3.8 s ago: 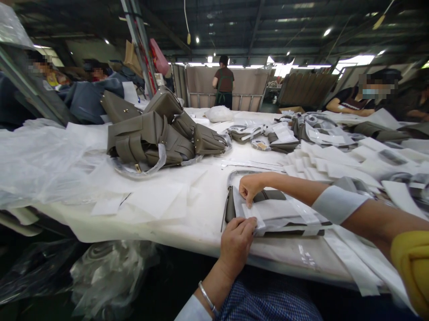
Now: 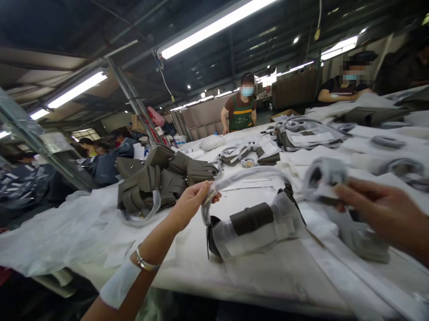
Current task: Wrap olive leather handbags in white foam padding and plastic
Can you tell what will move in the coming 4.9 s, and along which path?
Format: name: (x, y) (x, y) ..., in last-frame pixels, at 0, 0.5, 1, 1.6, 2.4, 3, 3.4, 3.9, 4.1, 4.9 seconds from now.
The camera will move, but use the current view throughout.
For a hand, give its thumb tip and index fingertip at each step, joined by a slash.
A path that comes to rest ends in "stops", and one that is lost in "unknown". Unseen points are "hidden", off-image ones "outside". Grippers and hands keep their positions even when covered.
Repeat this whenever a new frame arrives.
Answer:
olive handbag wrapped in white foam: (255, 227) (241, 248) (251, 255) (245, 246) (226, 263) (221, 264) (216, 265) (227, 260) (227, 261) (237, 256)
coiled strap in plastic: (324, 181) (228, 203) (239, 208) (222, 198) (228, 213) (222, 216) (223, 217) (225, 209) (228, 209) (235, 209)
small cream paper strip: hidden hidden hidden hidden (235, 221) (225, 216) (236, 227) (229, 220) (229, 220) hidden
left hand: (210, 182)/(219, 188) (227, 197)/(227, 191) (230, 202)/(235, 197) (216, 193)/(214, 185) (221, 218)/(227, 215) (223, 225)/(217, 195) (221, 223)/(226, 211) (226, 226)/(228, 214) (225, 225)/(229, 215) (226, 237)/(228, 215)
right hand: (320, 199)/(329, 220) (230, 194)/(229, 198) (239, 217)/(232, 212) (412, 257)/(427, 264) (238, 229)/(236, 229) (225, 214)/(223, 222) (239, 213)/(230, 217) (230, 221)/(230, 225) (230, 220)/(237, 234) (225, 225)/(234, 234)

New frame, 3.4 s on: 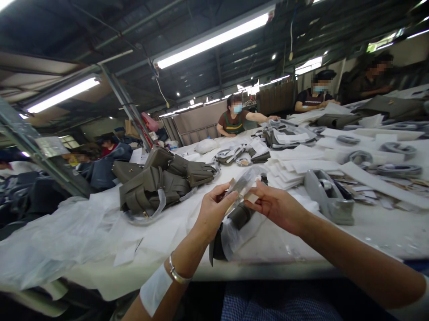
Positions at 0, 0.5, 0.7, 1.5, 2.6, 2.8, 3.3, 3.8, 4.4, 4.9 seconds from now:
olive handbag wrapped in white foam: (238, 223) (245, 221) (245, 222) (250, 219) (242, 216) (242, 217) (242, 218) (245, 226) (244, 225) (248, 229)
coiled strap in plastic: (239, 190) (239, 186) (241, 186) (245, 186) (230, 185) (229, 185) (231, 185) (238, 186) (235, 187) (239, 192)
small cream paper strip: (249, 195) (243, 193) (243, 193) hidden (231, 195) (231, 195) (232, 195) (242, 196) (243, 199) (246, 203)
left hand: (240, 192)/(239, 187) (242, 196)/(242, 188) (241, 195)/(243, 188) (241, 207)/(241, 190) (236, 198)/(229, 190) (235, 197)/(229, 191) (236, 197)/(230, 191) (242, 202)/(238, 196) (241, 205)/(239, 198) (241, 206)/(242, 200)
right hand: (251, 185)/(243, 190) (244, 192)/(244, 198) (244, 192)/(249, 203) (241, 196)/(246, 205) (338, 189)/(338, 196) (342, 190)/(340, 193) (334, 213)/(335, 216) (248, 201)/(247, 208) (246, 204)/(246, 214) (250, 204)/(247, 205)

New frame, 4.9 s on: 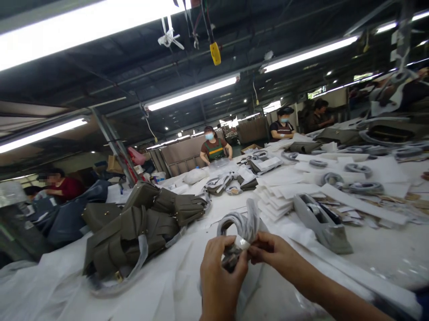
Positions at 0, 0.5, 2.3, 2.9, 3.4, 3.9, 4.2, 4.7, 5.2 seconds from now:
olive handbag wrapped in white foam: (249, 278) (246, 277) hidden hidden (244, 260) stops
small cream paper strip: (242, 243) (239, 238) hidden hidden (224, 222) stops
brown hang tag with string: hidden hidden hidden (373, 178) (339, 195) (296, 258) (305, 250) (320, 263) (297, 260)
right hand: (247, 247)/(243, 248) (248, 243)/(250, 252) (400, 207)/(404, 205) (376, 167)/(380, 171) (334, 178)/(333, 181) (306, 216)/(294, 211) (297, 243)/(292, 243) (315, 242)/(303, 230) (300, 254)/(288, 243)

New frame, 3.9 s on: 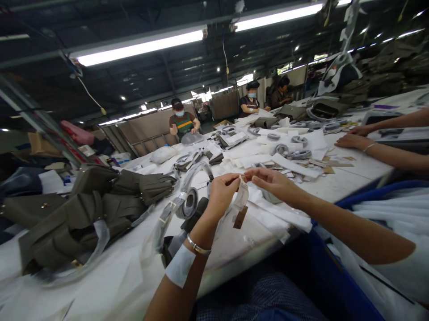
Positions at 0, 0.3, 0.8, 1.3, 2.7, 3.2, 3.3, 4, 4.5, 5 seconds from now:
brown hang tag with string: (241, 214) (248, 206) (256, 214) (241, 215) (260, 214) (246, 217) (248, 218) (261, 217) (241, 225) (249, 249)
left hand: (244, 178)/(247, 177) (239, 180)/(240, 181) (239, 183)/(238, 176) (244, 188)/(242, 183) (252, 192)/(254, 187) (245, 188)/(247, 183) (243, 190)/(245, 184) (234, 196)/(236, 191) (237, 197)/(240, 193) (214, 212)/(218, 204)
right hand: (251, 180)/(244, 177) (242, 202)/(241, 203) (255, 199)/(249, 192) (244, 210)/(238, 203) (262, 200)/(255, 191) (251, 225)/(243, 209) (250, 226)/(246, 209) (266, 217)/(256, 215) (254, 222)/(244, 209) (233, 228)/(229, 230)

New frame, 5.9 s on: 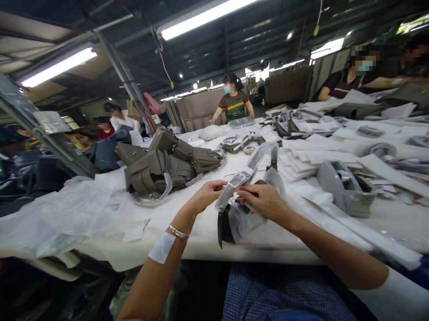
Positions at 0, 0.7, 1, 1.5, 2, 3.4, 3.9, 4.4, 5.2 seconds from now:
olive handbag wrapped in white foam: (247, 212) (247, 211) (247, 213) (248, 214) (252, 204) (235, 129) (227, 139) stops
olive handbag with gold clasp: (205, 160) (205, 160) (205, 160) (205, 160) (205, 160) (205, 160) (206, 158) (225, 146) (256, 210)
left hand: (234, 192)/(236, 188) (201, 192)/(201, 186) (213, 200)/(209, 185) (221, 200)/(222, 182) (220, 203)/(218, 183) (226, 136)/(222, 134) (225, 158)/(223, 155) (206, 115)/(206, 122) (243, 222)/(241, 200)
right hand: (238, 194)/(235, 196) (245, 206)/(246, 205) (226, 199)/(224, 189) (224, 202)/(218, 168) (229, 217)/(221, 196) unknown

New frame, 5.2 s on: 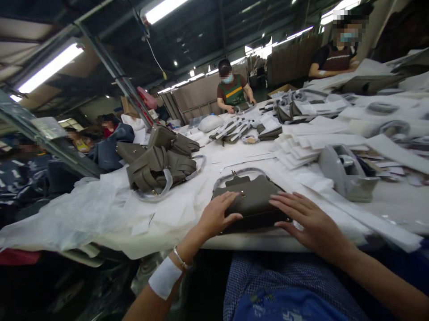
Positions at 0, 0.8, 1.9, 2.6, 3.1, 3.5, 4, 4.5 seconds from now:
olive handbag with gold clasp: (251, 202) (245, 205) (248, 206) (247, 206) (256, 220) (253, 222) stops
white foam sheet: hidden hidden (179, 181) (227, 161) (239, 201) (240, 200) (240, 203) (246, 201)
left hand: (238, 214)/(236, 192) (249, 239)/(250, 219) (246, 234)/(246, 214) (245, 233)/(247, 214) (245, 234)/(245, 220) (246, 235)/(247, 219) (241, 234)/(244, 227) (240, 209)/(240, 196)
right hand: (280, 219)/(272, 201) (257, 218)/(252, 213) (198, 164)/(188, 164) (258, 158)/(241, 153) (241, 210)/(235, 209) (243, 214)/(231, 202) (244, 218)/(230, 205) (247, 209)/(240, 200)

